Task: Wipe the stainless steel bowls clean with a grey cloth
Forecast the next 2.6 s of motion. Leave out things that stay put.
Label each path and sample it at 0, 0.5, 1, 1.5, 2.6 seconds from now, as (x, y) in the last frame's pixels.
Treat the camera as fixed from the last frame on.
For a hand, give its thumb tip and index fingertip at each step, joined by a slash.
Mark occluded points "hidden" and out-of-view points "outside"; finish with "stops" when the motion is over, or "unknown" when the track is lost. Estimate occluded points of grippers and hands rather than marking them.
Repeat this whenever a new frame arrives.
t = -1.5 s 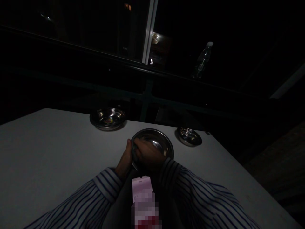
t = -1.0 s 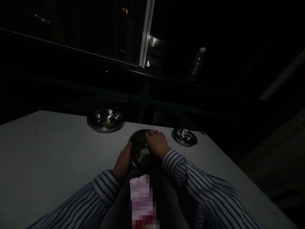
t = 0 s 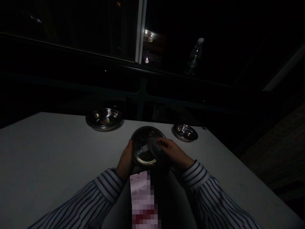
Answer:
grey cloth: (158, 151) (177, 149) (176, 148) (177, 148) (154, 128)
left hand: (132, 140)/(140, 141) (133, 141)/(141, 143) (136, 141)/(141, 143) (142, 143)/(144, 153) (157, 127)/(156, 122)
right hand: (155, 146)/(150, 145) (178, 143)/(176, 136) (178, 143)/(175, 137) (178, 143)/(176, 137) (159, 124)/(158, 124)

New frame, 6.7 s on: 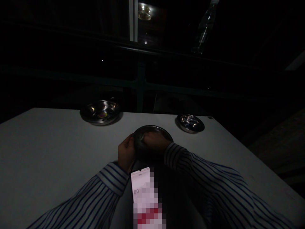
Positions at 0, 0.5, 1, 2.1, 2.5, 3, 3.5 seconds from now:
right hand: (145, 144)/(144, 142) (144, 150)/(142, 149) (149, 143)/(147, 141) (149, 143)/(147, 141) (144, 150)/(143, 149) (144, 142)/(143, 142) (143, 144)/(142, 144)

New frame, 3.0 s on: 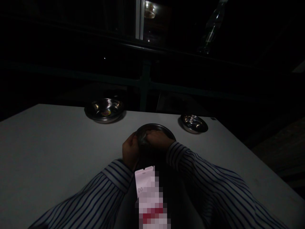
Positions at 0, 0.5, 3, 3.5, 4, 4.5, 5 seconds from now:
grey cloth: (143, 141) (142, 141) (147, 150) (152, 152) (156, 155) stops
right hand: (147, 141)/(146, 140) (146, 143)/(145, 143) (149, 151)/(146, 150) unknown

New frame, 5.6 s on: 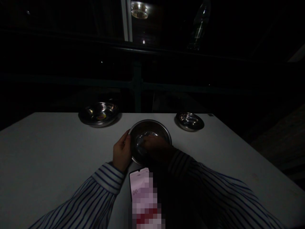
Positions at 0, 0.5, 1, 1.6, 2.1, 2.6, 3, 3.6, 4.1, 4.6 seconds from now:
grey cloth: (142, 148) (148, 154) (140, 152) (150, 135) (141, 145) (149, 137) (140, 141) (138, 139) (146, 151) (136, 150)
right hand: (145, 148)/(142, 147) (149, 152)/(147, 150) (141, 149)/(140, 150) (149, 134)/(148, 134) (145, 145)/(144, 144) (149, 138)/(148, 139) (141, 143)/(140, 142) (140, 140)/(139, 140) (151, 152)/(149, 153) (140, 151)/(139, 151)

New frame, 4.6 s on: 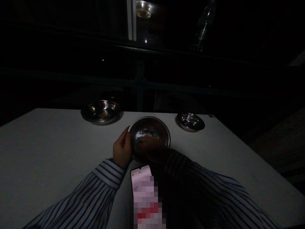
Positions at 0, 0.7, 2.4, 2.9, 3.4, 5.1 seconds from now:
grey cloth: (138, 148) (148, 152) hidden hidden hidden hidden
left hand: (130, 133)/(130, 127) (130, 131)/(135, 133) (131, 135)/(130, 132) (130, 136)/(129, 132) (130, 135)/(130, 132) (129, 133)/(133, 131)
right hand: (142, 150)/(140, 150) (151, 153)/(148, 151) unknown

